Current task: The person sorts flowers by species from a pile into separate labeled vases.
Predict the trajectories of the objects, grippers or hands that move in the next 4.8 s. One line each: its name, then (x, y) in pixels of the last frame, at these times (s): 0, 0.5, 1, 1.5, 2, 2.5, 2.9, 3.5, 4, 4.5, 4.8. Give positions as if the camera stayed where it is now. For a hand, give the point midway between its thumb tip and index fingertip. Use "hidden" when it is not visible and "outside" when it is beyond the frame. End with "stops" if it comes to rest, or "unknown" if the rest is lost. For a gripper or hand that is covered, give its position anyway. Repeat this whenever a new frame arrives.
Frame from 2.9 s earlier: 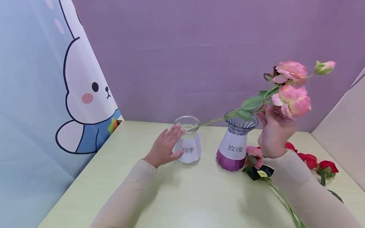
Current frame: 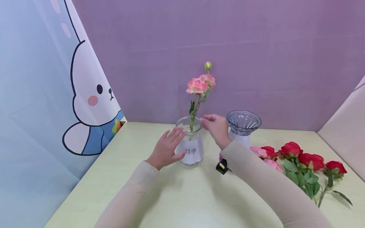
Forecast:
pink flower stem with pink bud: (274, 167) (274, 167) (274, 167) (274, 167) (274, 167) (269, 177) (270, 175) (283, 163) (278, 166) (272, 175) (255, 173)
right hand: (200, 119) (223, 165) (276, 182) (296, 184) (288, 184) (276, 188) (276, 185) (273, 169) (260, 168) (250, 169) (236, 165)

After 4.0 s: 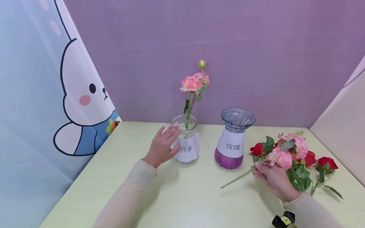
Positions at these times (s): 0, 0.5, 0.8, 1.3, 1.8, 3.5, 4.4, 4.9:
pink flower stem with pink bud: (270, 161) (264, 167) (248, 166) (233, 161) (240, 152) hidden (196, 112) (199, 116)
right hand: (255, 165) (245, 166) (231, 163) (219, 155) (226, 146) unknown

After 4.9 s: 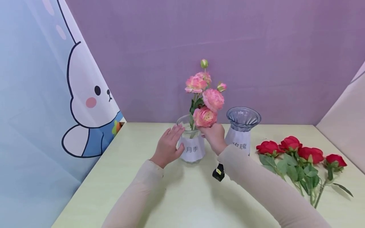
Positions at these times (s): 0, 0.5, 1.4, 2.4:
left hand: (182, 136) (182, 136) (183, 135) (231, 141)
right hand: (199, 125) (196, 139) (223, 168) (278, 169)

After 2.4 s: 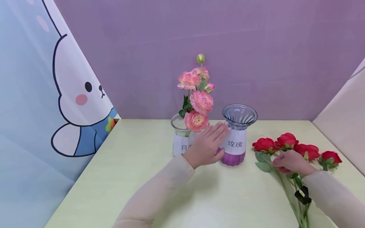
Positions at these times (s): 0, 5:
left hand: (227, 140) (233, 131)

